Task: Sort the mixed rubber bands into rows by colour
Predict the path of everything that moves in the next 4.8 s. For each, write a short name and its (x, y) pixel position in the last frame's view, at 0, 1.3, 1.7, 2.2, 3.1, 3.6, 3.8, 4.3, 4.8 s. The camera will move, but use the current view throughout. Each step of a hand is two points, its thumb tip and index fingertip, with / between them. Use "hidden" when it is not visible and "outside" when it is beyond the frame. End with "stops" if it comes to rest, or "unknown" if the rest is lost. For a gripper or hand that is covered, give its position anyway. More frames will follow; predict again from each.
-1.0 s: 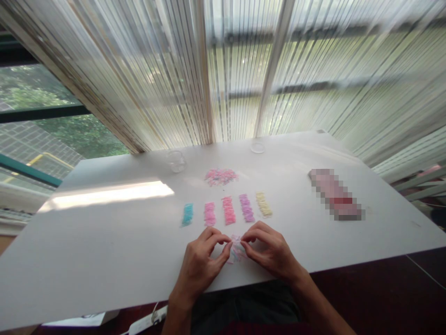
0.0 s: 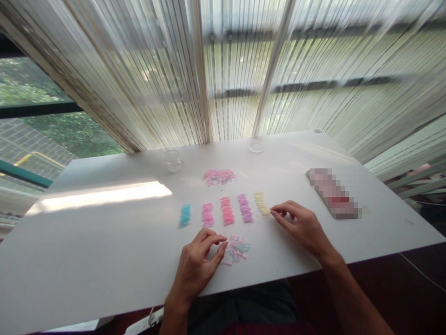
pink rubber band: hidden (232, 242) (233, 241) (233, 240) (217, 226) (205, 225) (207, 226) (209, 227) hidden
left hand: (224, 244)/(227, 241) (227, 245)/(230, 247) (230, 244)/(231, 243) (229, 244)/(231, 244) (214, 229)/(216, 226) (202, 227)/(202, 226) (203, 228)/(204, 226) (207, 232)/(209, 233) (230, 244)/(235, 244)
right hand: (273, 212)/(271, 214) (238, 246)/(236, 246) (240, 242)/(238, 245) (240, 243)/(239, 243) (243, 238)/(241, 242) (245, 240)/(241, 244) (245, 242)/(240, 245) (245, 242)/(239, 242) (244, 242)/(240, 239)

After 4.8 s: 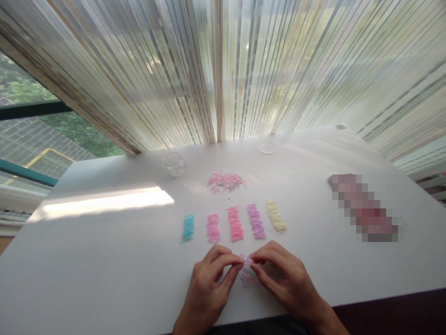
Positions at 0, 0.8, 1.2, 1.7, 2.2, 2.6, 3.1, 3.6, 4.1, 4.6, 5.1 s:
pink rubber band: (246, 261) (246, 263) (231, 260) (212, 240) (211, 238) hidden hidden hidden hidden hidden hidden
left hand: (239, 265)/(244, 265) (239, 267)/(243, 265) (220, 262)/(226, 258) (207, 243)/(210, 238) (206, 241)/(208, 233) (227, 268)/(229, 255) (231, 266)/(233, 266) (234, 270)/(237, 263) (239, 271)/(243, 266) stops
right hand: (254, 264)/(250, 262) (255, 264)/(251, 267) (250, 266)/(246, 267) (252, 266)/(246, 266) (252, 264)/(246, 266) (263, 255)/(258, 258) (262, 264)/(256, 266) (248, 267)/(243, 268) (252, 268)/(245, 265) (250, 270)/(246, 265) (252, 266)/(249, 268)

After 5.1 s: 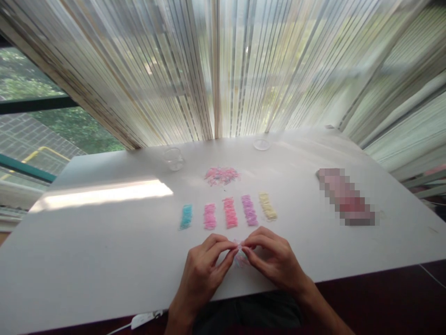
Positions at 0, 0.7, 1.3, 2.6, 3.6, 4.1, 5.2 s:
pink rubber band: (239, 246) (237, 246) (220, 232) (207, 226) (210, 226) (209, 227) hidden
left hand: (233, 252)/(237, 248) (231, 250)/(234, 248) (217, 235)/(220, 235) (203, 227)/(205, 224) (208, 226)/(209, 222) (204, 224)/(203, 223) (232, 243)/(236, 236)
right hand: (245, 248)/(242, 250) (247, 247)/(244, 248) (246, 241)/(241, 238) (247, 241)/(241, 244) (246, 240)/(240, 242) (247, 240)/(241, 242) (253, 241)/(247, 241)

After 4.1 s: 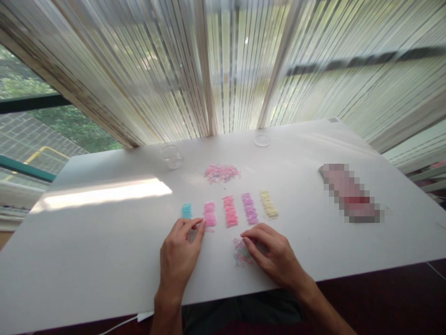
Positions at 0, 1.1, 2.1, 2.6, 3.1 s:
left hand: (203, 223)/(202, 221) (232, 241)/(236, 234) (229, 238)/(233, 237) (227, 237)/(231, 234) (227, 235)/(230, 233)

